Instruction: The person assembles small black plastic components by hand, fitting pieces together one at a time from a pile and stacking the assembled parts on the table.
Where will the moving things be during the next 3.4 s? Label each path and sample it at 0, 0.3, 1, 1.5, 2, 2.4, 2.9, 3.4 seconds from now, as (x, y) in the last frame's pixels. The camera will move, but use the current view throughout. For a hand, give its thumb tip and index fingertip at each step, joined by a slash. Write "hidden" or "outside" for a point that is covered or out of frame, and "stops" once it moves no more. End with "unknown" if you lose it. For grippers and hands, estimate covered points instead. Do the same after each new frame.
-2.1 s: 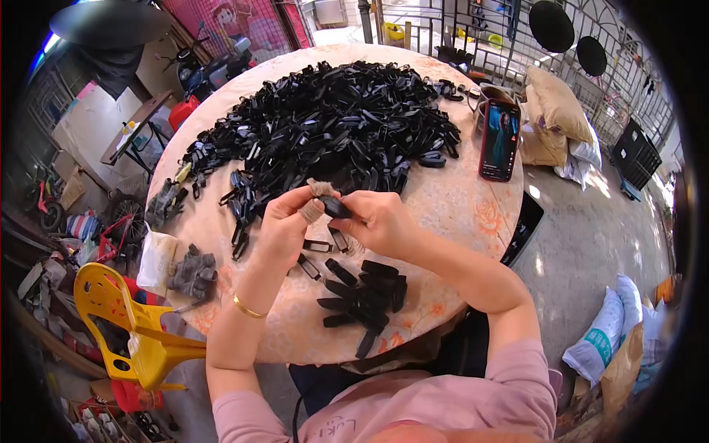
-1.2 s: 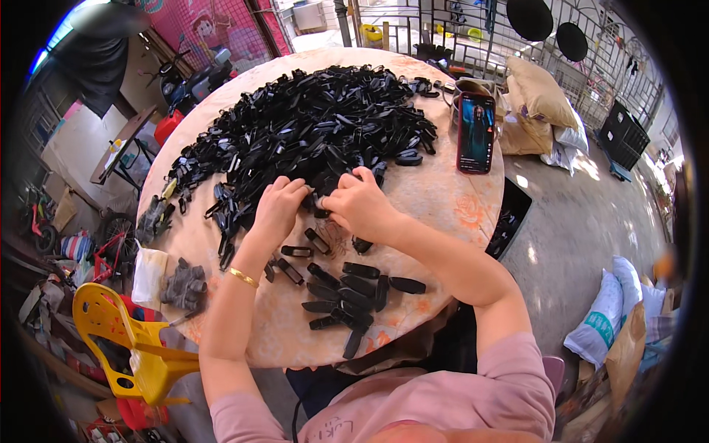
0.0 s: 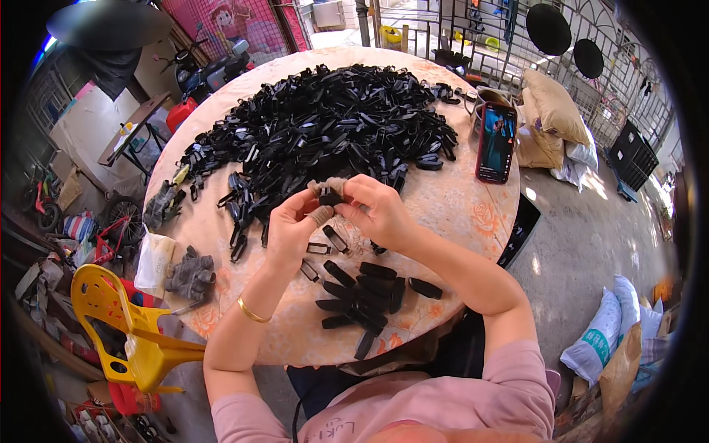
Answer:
black plastic clip: (330, 197) (333, 201) (372, 260) (395, 295) stops
black plastic clip: hidden hidden hidden (347, 189) (340, 177) (329, 185) (341, 185) (335, 187)
left hand: (330, 208)/(328, 187) (331, 203)/(336, 193) (372, 270)/(375, 239) (336, 183)/(330, 176) (331, 190)/(326, 174) (335, 194)/(324, 187) (333, 199)/(333, 186) (335, 197)/(334, 180)
right hand: (341, 208)/(335, 187) (330, 219)/(336, 188) (394, 248)/(380, 227) (366, 203)/(370, 190) (355, 193)/(351, 174) (348, 198)/(343, 173) (348, 196)/(346, 172) (348, 202)/(346, 184)

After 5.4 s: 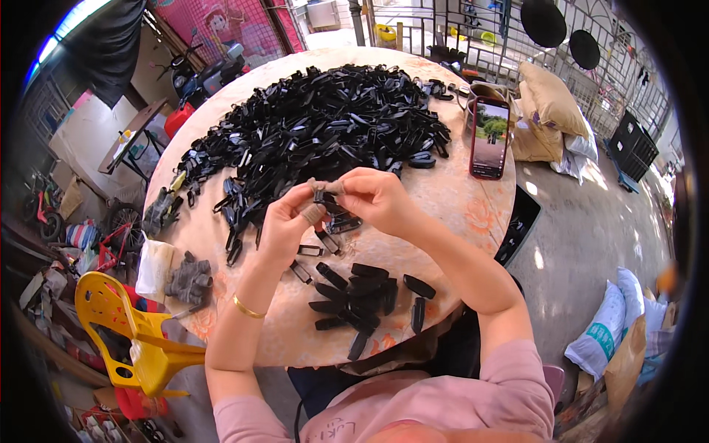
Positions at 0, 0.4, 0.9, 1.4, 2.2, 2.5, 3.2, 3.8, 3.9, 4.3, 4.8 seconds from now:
black plastic clip: (325, 197) (326, 197) (331, 235) (365, 278) (365, 278) (365, 278) (365, 278) hidden hidden hidden hidden
black plastic clip: hidden hidden hidden hidden (333, 198) (328, 196) (334, 202) (374, 269) stops
left hand: (322, 207)/(326, 188) (316, 197)/(320, 184) (335, 230)/(337, 217) (323, 176)/(325, 165) (319, 191)/(327, 183) (322, 196)/(330, 186) (322, 202)/(327, 183) (346, 221)/(343, 212) (315, 197)/(311, 190) (302, 206)/(305, 193) (312, 207)/(320, 187)
right hand: (342, 199)/(337, 192) (335, 203)/(338, 193) (347, 233)/(341, 218) (344, 220)/(346, 214) (340, 190)/(332, 184) (341, 196)/(339, 190) (328, 219)/(332, 201) (349, 215)/(350, 208) (348, 214)/(349, 208) (356, 199)/(352, 191) (343, 197)/(335, 169)

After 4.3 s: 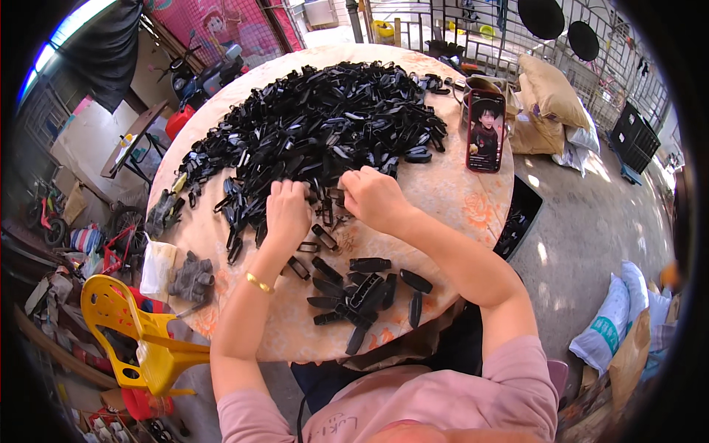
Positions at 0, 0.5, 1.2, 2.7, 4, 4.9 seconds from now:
black plastic clip: hidden (323, 194) (324, 195) (364, 294) hidden hidden
black plastic clip: hidden hidden hidden (351, 181) (323, 196) (366, 281)
left hand: (300, 204)/(302, 191) (308, 205)/(316, 185) (315, 201)/(315, 180) (346, 197)/(339, 184) (315, 200)/(317, 183) (358, 238)/(334, 183)
right hand: (351, 195)/(347, 188) (339, 194)/(329, 166) (333, 204)/(333, 187) (358, 185)/(360, 173) (326, 207)/(325, 191) (343, 200)/(344, 189)

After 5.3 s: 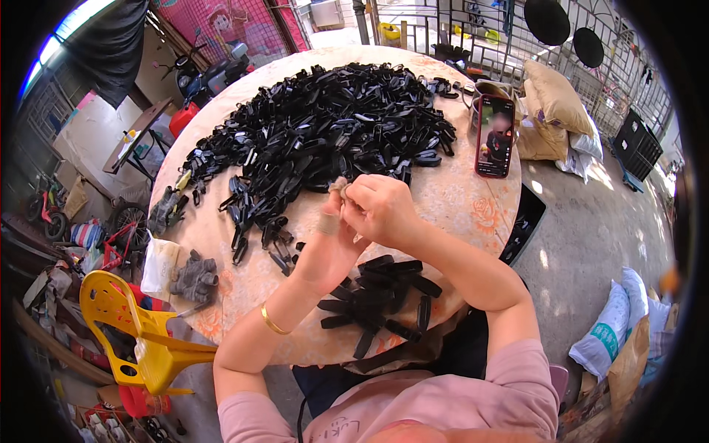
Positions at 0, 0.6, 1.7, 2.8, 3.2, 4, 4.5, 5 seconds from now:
black plastic clip: hidden hidden hidden (380, 175) (342, 171) (331, 207) (332, 212) (381, 279)
left hand: (331, 203)/(350, 180) (302, 193)/(334, 224) (385, 262)/(342, 188) (357, 179)/(366, 167) (331, 190)/(326, 168) (322, 211)/(323, 191) (319, 211)/(324, 195) (378, 272)/(386, 244)
right hand: (349, 205)/(355, 200) (352, 218)/(346, 215) (352, 206)/(356, 200) (396, 187)/(403, 176) (368, 172)/(354, 152) (343, 204)/(334, 199) (332, 228)/(331, 207) (389, 172)/(394, 166)

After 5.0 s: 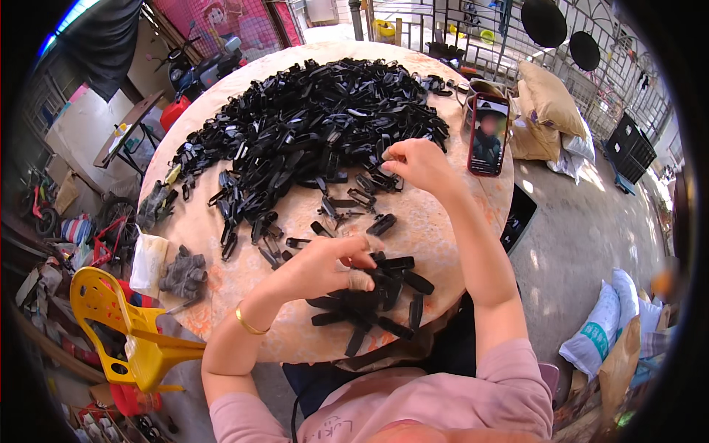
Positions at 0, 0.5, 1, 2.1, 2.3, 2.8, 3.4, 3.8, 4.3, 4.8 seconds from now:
black plastic clip: hidden (377, 176) (333, 181) (320, 202) (319, 209) (367, 283) hidden hidden hidden hidden
black plastic clip: hidden hidden hidden hidden hidden hidden (334, 173) (322, 184) (323, 187) (330, 196)
left hand: (367, 269)/(376, 241) (350, 192)/(362, 176) (318, 201)/(319, 185) (307, 199)/(312, 185) (309, 208)/(313, 193) (376, 210)/(367, 200) (335, 186)/(333, 168) (317, 192)/(319, 173) (319, 191)/(320, 175) (320, 198)/(323, 181)
right hand: (379, 168)/(384, 162) (402, 178)/(388, 167) (355, 189)/(348, 177) (323, 224)/(327, 206) (323, 233)/(325, 216) (390, 156)/(374, 144) (347, 174)/(348, 164) (335, 194)/(335, 179) (335, 199)/(338, 185) (327, 215)/(327, 197)

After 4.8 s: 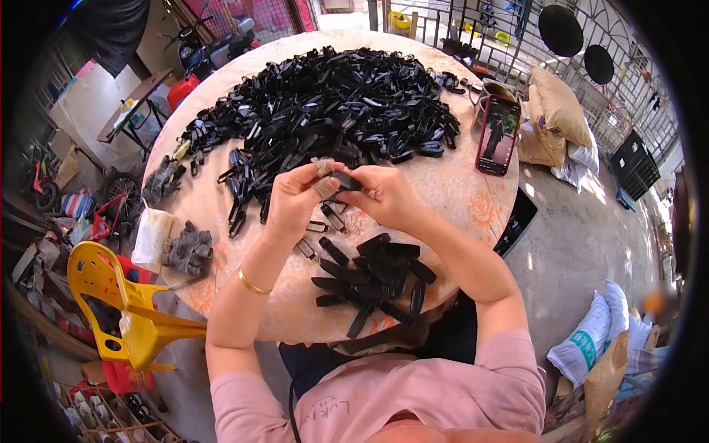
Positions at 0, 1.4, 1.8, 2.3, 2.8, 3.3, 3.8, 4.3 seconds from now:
black plastic clip: hidden (329, 179) (324, 187) (331, 180) (332, 181) (332, 191) (355, 245) (375, 292)
left hand: (335, 181)/(339, 165) (331, 188)/(330, 167) (319, 185)/(325, 171) (327, 189)/(326, 170) (326, 186)/(328, 169) (323, 191)/(328, 177) (361, 220)/(359, 215) (317, 176)/(328, 163)
right hand: (340, 198)/(340, 181) (349, 199)/(347, 175) (355, 178)/(356, 152) (342, 189)/(338, 171) (341, 194)/(342, 179) (333, 212)/(330, 191) (347, 191)/(350, 180) (347, 181)/(350, 173)

